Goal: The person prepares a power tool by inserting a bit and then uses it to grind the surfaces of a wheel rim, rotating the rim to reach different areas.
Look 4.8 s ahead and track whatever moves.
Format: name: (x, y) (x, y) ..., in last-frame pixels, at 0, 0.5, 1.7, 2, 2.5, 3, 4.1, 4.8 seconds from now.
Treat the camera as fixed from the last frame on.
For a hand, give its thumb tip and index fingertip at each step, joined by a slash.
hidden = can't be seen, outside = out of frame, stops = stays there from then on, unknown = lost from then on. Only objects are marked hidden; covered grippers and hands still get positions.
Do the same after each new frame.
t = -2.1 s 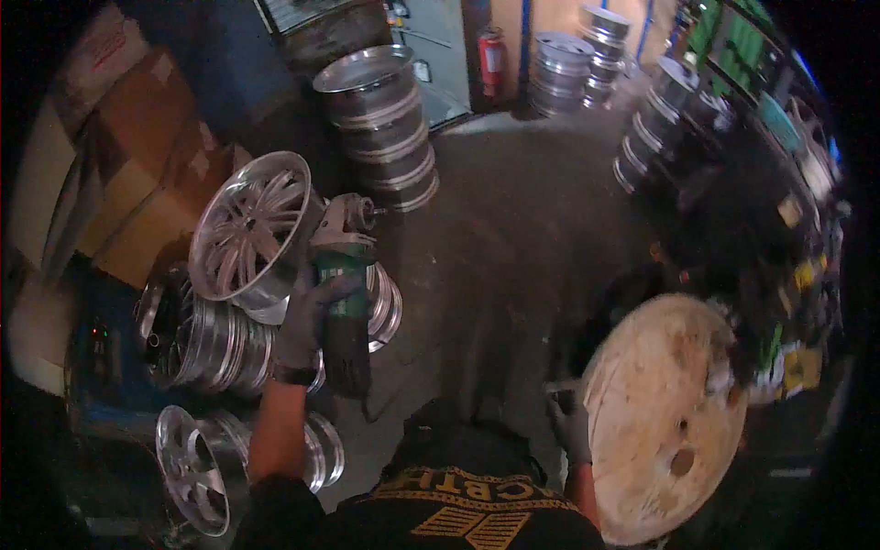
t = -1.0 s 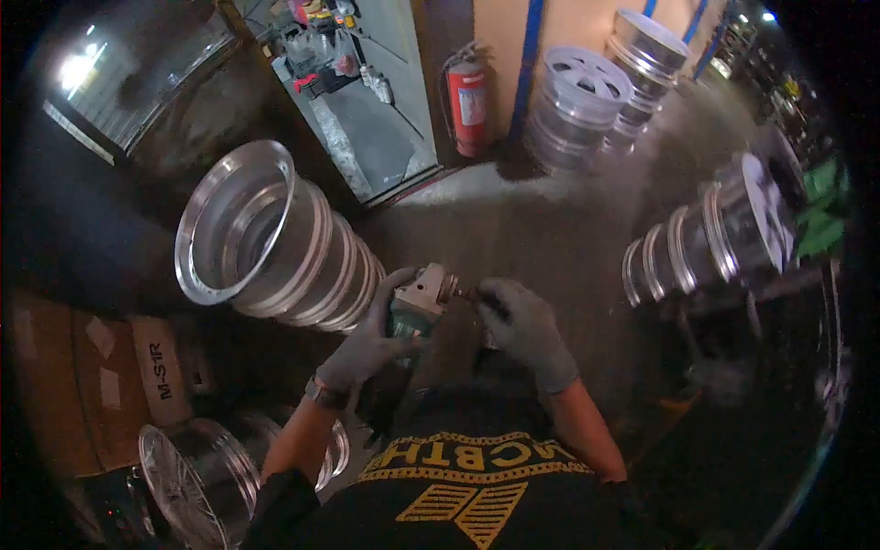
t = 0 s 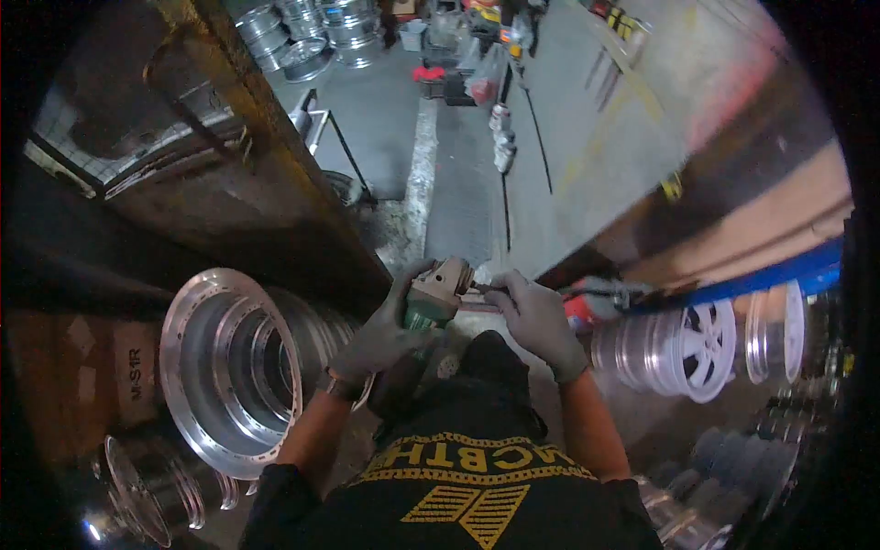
green angle grinder: (426, 313) (400, 118) (332, 13) (303, 12) (263, 24) (217, 48) (163, 92) (178, 84)
long metal grinding bit: (487, 289) (427, 92) (350, 7) (312, 8) (262, 24) (217, 48) (156, 109) (166, 102)
left hand: (445, 331)/(430, 256) (417, 113)/(386, 94) (340, 8)/(327, 8) (309, 7)/(293, 12) (266, 20)/(248, 29) (221, 43)/(206, 54) (161, 89)/(154, 110) (174, 83)/(167, 103)
right hand: (492, 298)/(501, 280) (432, 92)/(434, 89) (351, 8)/(353, 4) (312, 7)/(311, 6) (263, 23)/(260, 24) (220, 46)/(216, 48) (158, 106)/(153, 112) (166, 98)/(165, 103)

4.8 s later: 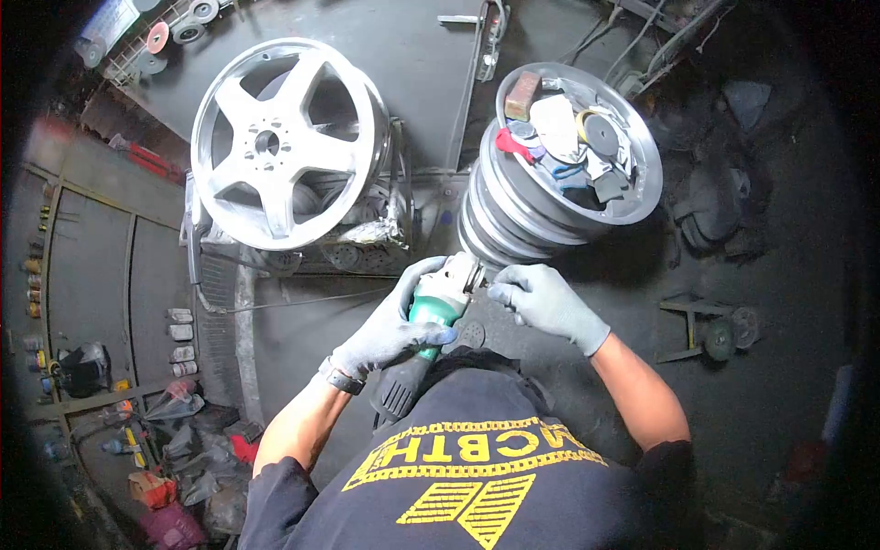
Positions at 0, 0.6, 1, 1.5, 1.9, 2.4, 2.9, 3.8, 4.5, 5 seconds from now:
green angle grinder: (428, 326) (360, 314) (350, 314) (352, 313) (348, 310) (342, 311) (348, 316) (354, 331) (294, 285) (292, 296)
long metal grinding bit: (491, 285) (428, 278) (415, 276) (416, 277) (415, 276) (412, 280) (417, 284) (426, 298) (319, 172) (279, 186)
grinder power cord with plug: hidden hidden hidden hidden hidden hidden hidden hidden (330, 350) (378, 233)
left hand: (454, 335)/(445, 258) (379, 322)/(379, 252) (370, 325)/(368, 250) (370, 324)/(372, 250) (367, 323)/(370, 249) (362, 325)/(367, 251) (366, 329)/(372, 257) (374, 348)/(381, 271) (271, 272)/(327, 239) (263, 279)/(312, 241)
right hand: (492, 296)/(501, 289) (421, 288)/(439, 269) (413, 282)/(424, 279) (415, 280)/(426, 289) (413, 276)/(427, 285) (409, 284)/(426, 281) (413, 295)/(429, 284) (420, 300)/(435, 316) (400, 309)/(400, 304) (376, 232)/(356, 245)

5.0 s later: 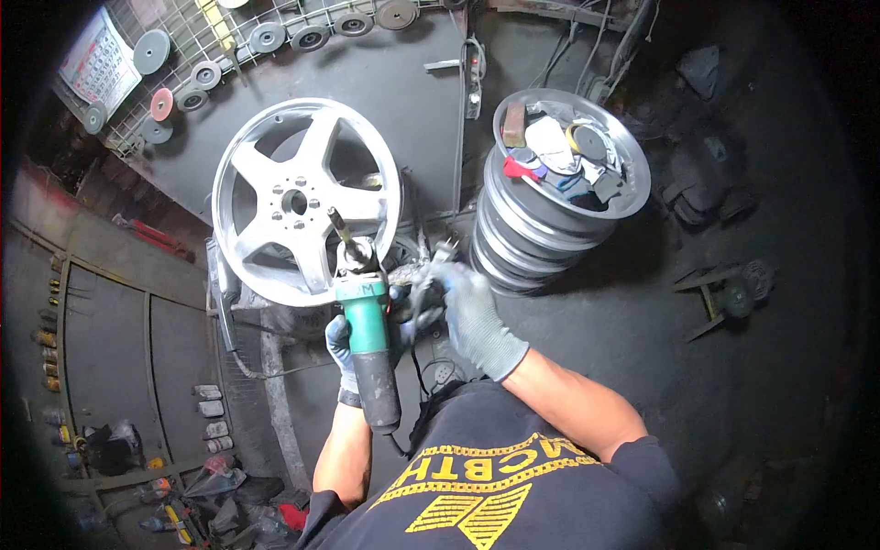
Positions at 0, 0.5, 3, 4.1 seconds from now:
green angle grinder: (367, 330) (235, 367) hidden (251, 348)
long metal grinding bit: (340, 227) (155, 282) (206, 229) (193, 307)
grinder power cord with plug: (443, 256) (525, 126) (476, 106) (478, 127)
left hand: (337, 317)/(377, 276) (213, 371)/(217, 318) (254, 258)/(254, 265) (245, 359)/(247, 347)
right hand: (441, 255)/(425, 270) (532, 100)/(523, 113) (476, 101)/(472, 106) (473, 122)/(475, 124)

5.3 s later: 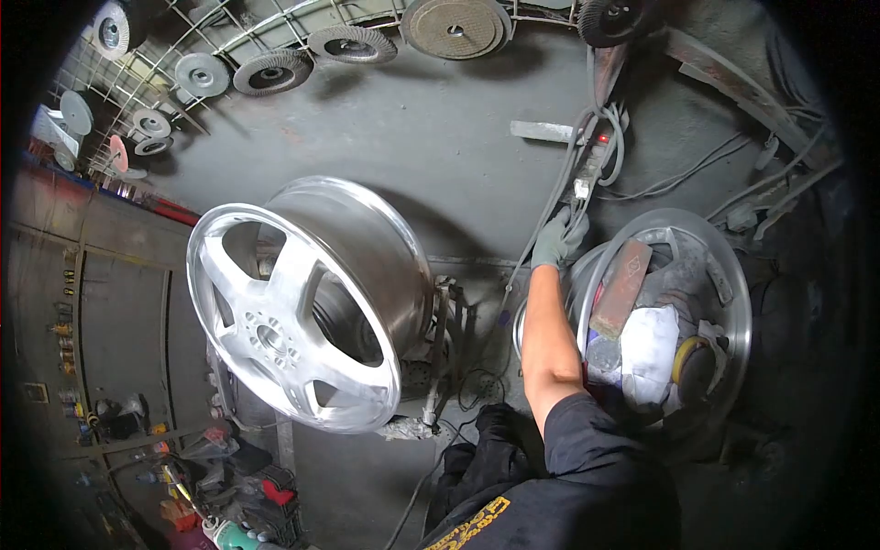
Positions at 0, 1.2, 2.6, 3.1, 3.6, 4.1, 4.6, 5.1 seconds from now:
green angle grinder: (239, 538) outside outside outside outside outside outside outside
long metal grinding bit: (181, 489) (173, 496) hidden outside outside outside (171, 545) (177, 538)
grinder power cord with plug: (573, 213) (445, 468) hidden outside outside outside outside (615, 398)
left hand: (242, 549)/(229, 531) outside/(231, 521) outside outside outside outside outside outside/(220, 549)
right hand: (567, 205)/(580, 208) (445, 448)/(444, 456) outside outside outside outside outside (595, 409)/(606, 385)

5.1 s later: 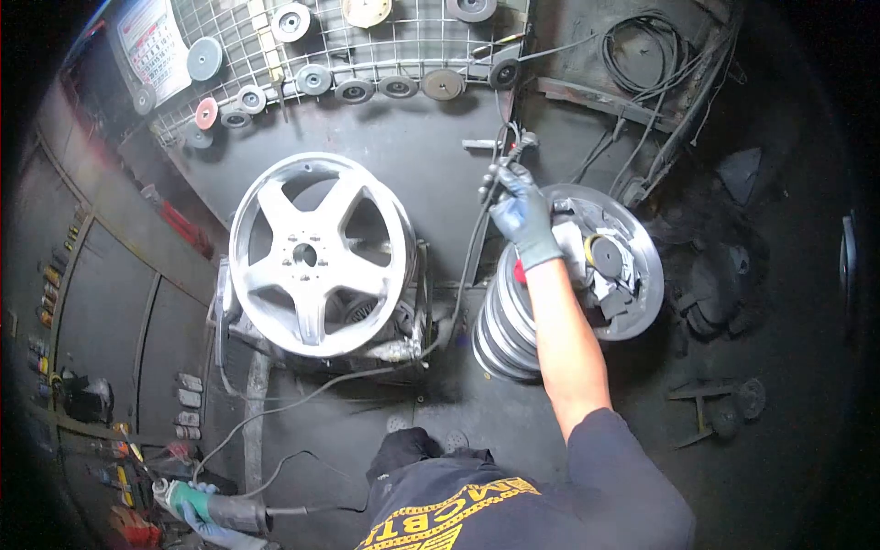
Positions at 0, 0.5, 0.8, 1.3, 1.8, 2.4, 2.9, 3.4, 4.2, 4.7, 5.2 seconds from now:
green angle grinder: (204, 505) (175, 429) (194, 401) (205, 403) (210, 407) (225, 426) (238, 362) (261, 354) (291, 362) (293, 353) (290, 354)
long metal grinding bit: (136, 452) (127, 375) (149, 347) (155, 343) (156, 349) (156, 369) (157, 324) (181, 319) (208, 341) (210, 331) (209, 327)
grinder power cord with plug: (512, 159) (474, 121) (480, 114) (501, 114) (510, 115) (543, 76) (634, 33) (543, 184) (519, 188) stops
left hand: (182, 498)/(186, 482) (170, 436)/(171, 412) (183, 407)/(183, 387) (189, 396)/(195, 374) (194, 400)/(198, 378) (208, 420)/(206, 397) (245, 354)/(246, 314) (245, 358)/(233, 305) (276, 363)/(255, 328) (279, 354)/(260, 317) (276, 353)/(256, 318)
right hand: (506, 165)/(506, 156) (459, 124)/(460, 124) (470, 109)/(475, 111) (512, 110)/(498, 111) (515, 104)/(506, 111) (560, 69)/(549, 69) (673, 48)/(661, 40) (542, 173)/(539, 172) (515, 179)/(514, 176) stops

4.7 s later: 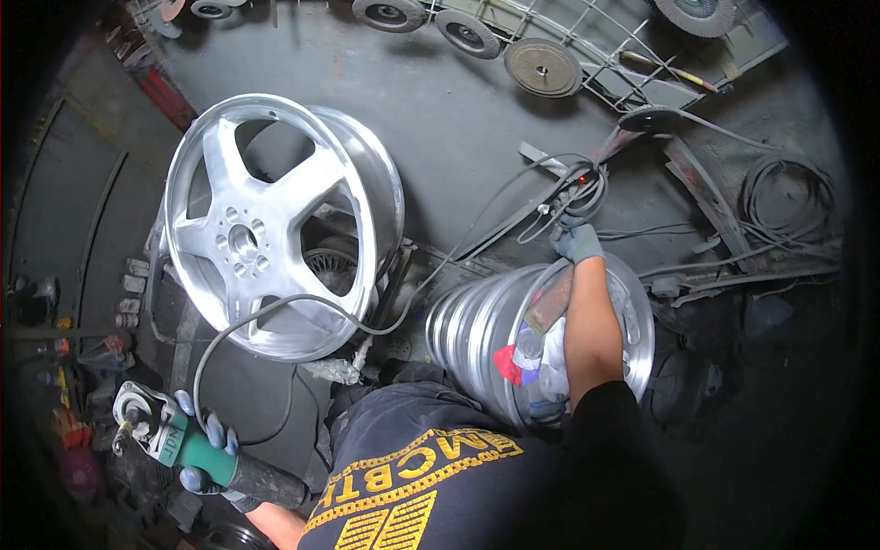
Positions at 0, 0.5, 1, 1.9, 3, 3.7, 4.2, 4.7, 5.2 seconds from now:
green angle grinder: (208, 458) (205, 455) (208, 454) (235, 419) outside outside outside outside outside
long metal grinding bit: (121, 437) (119, 428) (130, 419) (327, 379) outside outside outside outside outside
grinder power cord with plug: (564, 228) (559, 226) (562, 226) (539, 221) stops
left hand: (194, 470)/(170, 386) (191, 467)/(166, 385) (196, 469)/(166, 383) (235, 422)/(250, 369) (344, 451)/(341, 430) outside outside outside outside
right hand: (561, 210)/(560, 205) (561, 206)/(561, 198) (566, 207)/(559, 199) (329, 484)/(328, 462) outside outside outside outside outside

